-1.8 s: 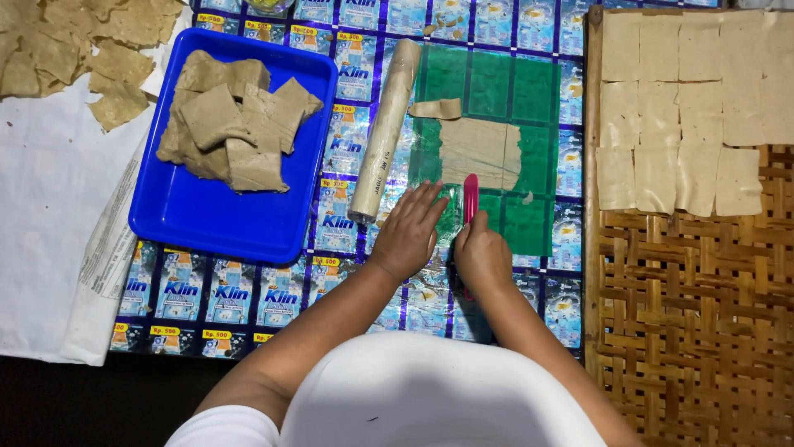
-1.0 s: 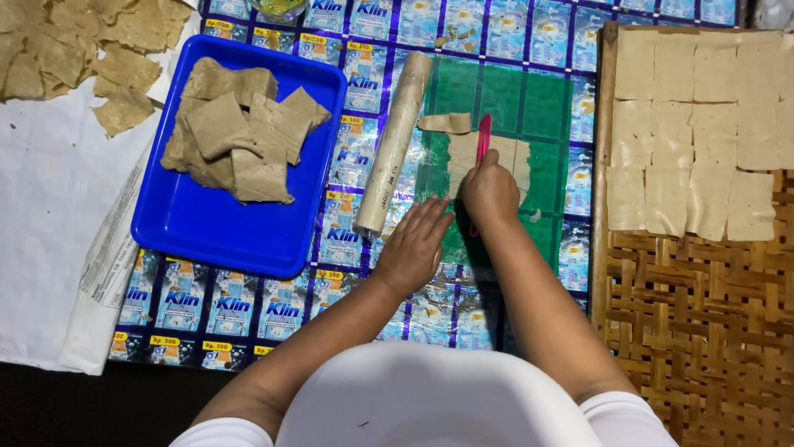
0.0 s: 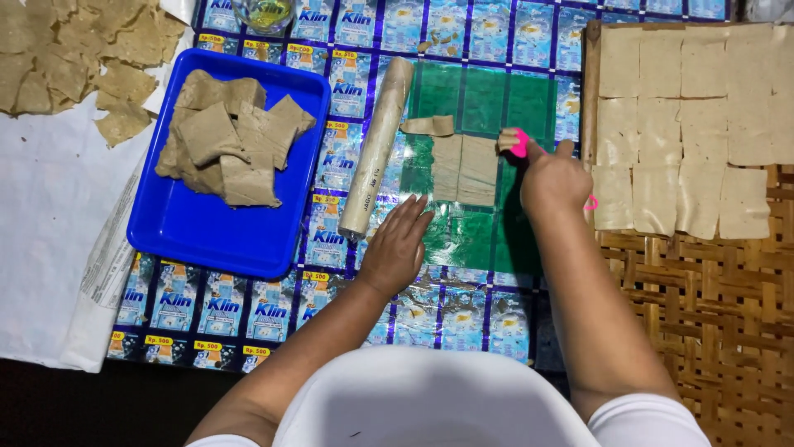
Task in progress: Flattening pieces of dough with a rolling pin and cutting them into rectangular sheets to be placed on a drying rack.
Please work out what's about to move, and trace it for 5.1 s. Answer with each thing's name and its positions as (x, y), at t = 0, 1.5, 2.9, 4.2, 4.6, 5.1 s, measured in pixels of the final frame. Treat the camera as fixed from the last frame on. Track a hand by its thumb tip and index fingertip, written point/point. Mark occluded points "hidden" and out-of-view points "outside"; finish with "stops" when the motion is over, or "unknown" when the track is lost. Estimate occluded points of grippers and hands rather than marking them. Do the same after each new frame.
pink plastic spatula: (548, 168) (538, 214) (534, 227) stops
thin rectangular dough sheet: (478, 170) (450, 200) (704, 262) outside outside (772, 216)
small crumpled dough scrap: (507, 140) (534, 116) stops
left hand: (418, 236)/(432, 211) (421, 186)/(433, 188) (529, 253)/(527, 222) (491, 253)/(497, 231) stops
right hand: (537, 162)/(528, 148) (524, 242)/(539, 214) (753, 261)/(750, 239) outside outside outside

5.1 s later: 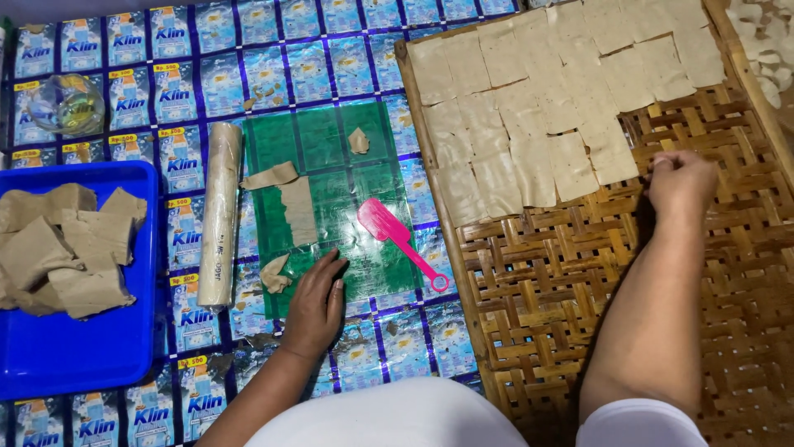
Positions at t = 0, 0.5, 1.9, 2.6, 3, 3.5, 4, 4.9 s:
pink plastic spatula: (402, 243) (402, 243) (376, 275) (361, 205) (378, 195) (349, 228) (165, 224) (130, 208)
thick dough slab: (36, 252) (36, 252) (36, 252) (36, 252) (36, 252) (36, 252) (36, 252) (73, 258)
folded dough strip: (269, 176) (269, 176) (269, 176) (309, 160) (320, 168) (303, 169) stops
small crumpled dough scrap: (359, 142) (359, 142) (359, 142) (359, 142) (345, 170) (328, 170) stops
flat ragged dough strip: (299, 211) (299, 211) (299, 211) (333, 168) (333, 184) (325, 184) stops
left hand: (342, 285)/(345, 261) (340, 286)/(343, 262) (278, 254)/(275, 242) (309, 161)/(306, 154) (318, 190)/(311, 155) (236, 304)/(233, 271) (170, 337)/(150, 312) (192, 343)/(187, 326)
right hand: (660, 167)/(656, 160) (626, 174)/(632, 173) (371, 278)/(374, 265) (359, 210)/(356, 217) (377, 208)/(381, 208) (346, 248)/(347, 247) (162, 258)/(162, 251) (94, 248)/(136, 232)

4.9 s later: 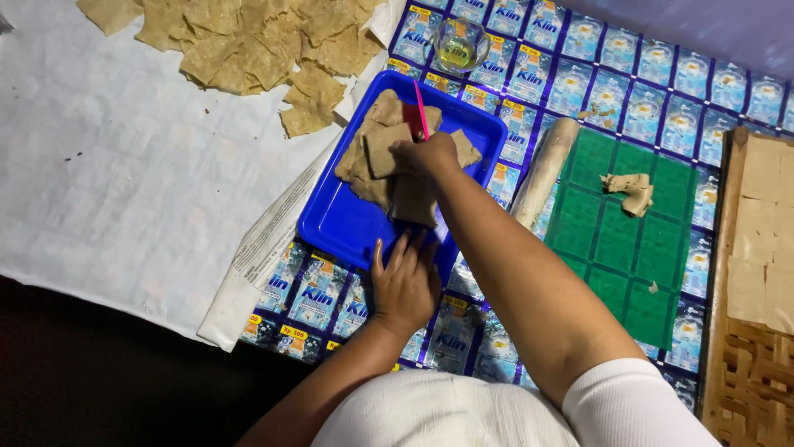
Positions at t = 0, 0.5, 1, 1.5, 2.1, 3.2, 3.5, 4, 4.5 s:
pink plastic spatula: (426, 130) (500, 143) (679, 174) (635, 253) (648, 284) stops
cream pipe rolling pin: (538, 186) (538, 186) (538, 186) (541, 170) (628, 177) (631, 179) (641, 186) (622, 179) (630, 210)
thick dough slab: (391, 149) (457, 149) (633, 180) (652, 173) stops
left hand: (431, 267)/(429, 250) (436, 268)/(437, 245) (518, 256)/(526, 223) (516, 227)/(498, 193) (586, 188)/(603, 155) (603, 138)/(598, 117) (604, 167)/(599, 136) (582, 138)/(579, 103) (585, 205)/(582, 177)
right hand: (394, 147)/(415, 151) (469, 153)/(476, 146) (638, 186)/(644, 189) (606, 266)/(606, 256) (669, 160)/(666, 176) (675, 163)/(689, 139) (668, 188)/(704, 168) (673, 149)/(699, 121) (646, 226)/(693, 196)

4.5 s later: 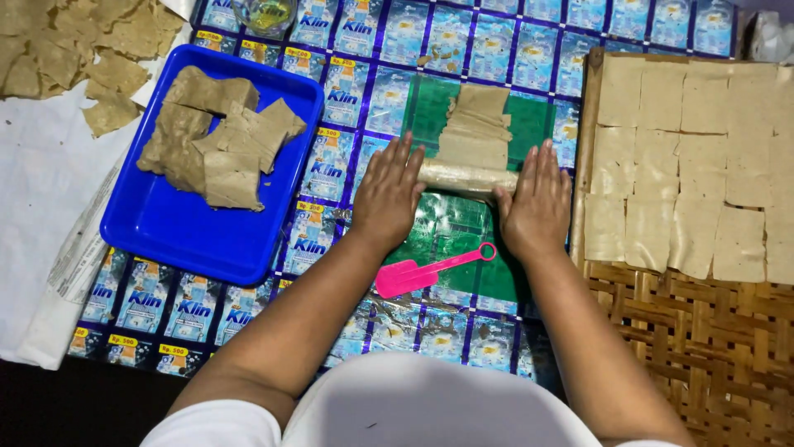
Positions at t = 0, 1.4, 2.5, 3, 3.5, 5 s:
cream pipe rolling pin: (464, 179) (471, 165) (470, 168) (462, 196) (459, 197) (460, 218)
left hand: (423, 181)/(421, 148) (431, 119)/(418, 85) (425, 119)/(413, 85) (424, 206)/(418, 165) (434, 190)/(420, 159) (417, 231)/(405, 193)
right hand: (498, 189)/(534, 150) (516, 122)/(533, 101) (522, 130)/(541, 101) (494, 221)/(520, 167) (497, 204)/(521, 167) (480, 255)/(517, 212)

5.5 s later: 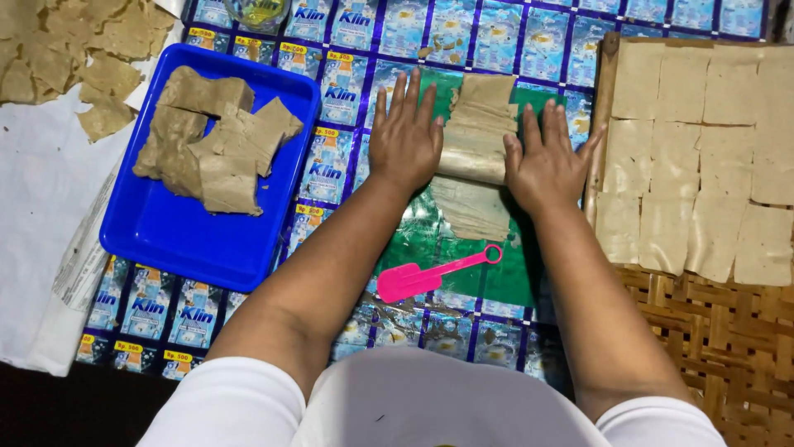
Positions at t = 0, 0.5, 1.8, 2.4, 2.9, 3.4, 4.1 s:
pink plastic spatula: (435, 273) (435, 273) (435, 273) (435, 273) (449, 301) (523, 243) (593, 182)
cream pipe rolling pin: (473, 164) (483, 146) (458, 234) (450, 252) (359, 160) stops
left hand: (439, 119)/(429, 84) (439, 92)/(430, 41) (425, 221)/(421, 185) (419, 266)/(411, 231) (354, 216)/(330, 198) stops
right hand: (509, 135)/(530, 108) (520, 95)/(549, 59) (498, 228)/(526, 191) (474, 272)/(482, 243) (431, 317)/(425, 305) (515, 257)/(508, 249) (573, 187)/(571, 185)

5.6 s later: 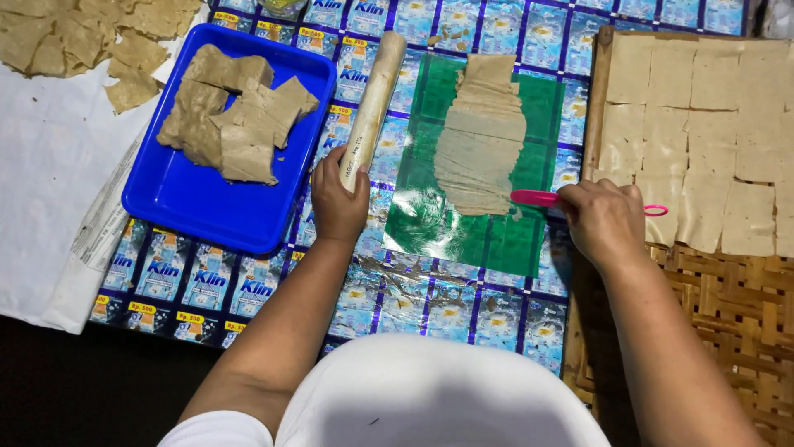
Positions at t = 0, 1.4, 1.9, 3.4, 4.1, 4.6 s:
pink plastic spatula: (586, 204) (503, 269) (494, 255) (456, 246) (474, 181) (527, 282)
right hand: (567, 210)/(565, 208) (494, 258)/(506, 261) (489, 243)/(500, 244) (445, 233)/(457, 229) (465, 161)/(476, 160) (512, 288)/(508, 252)

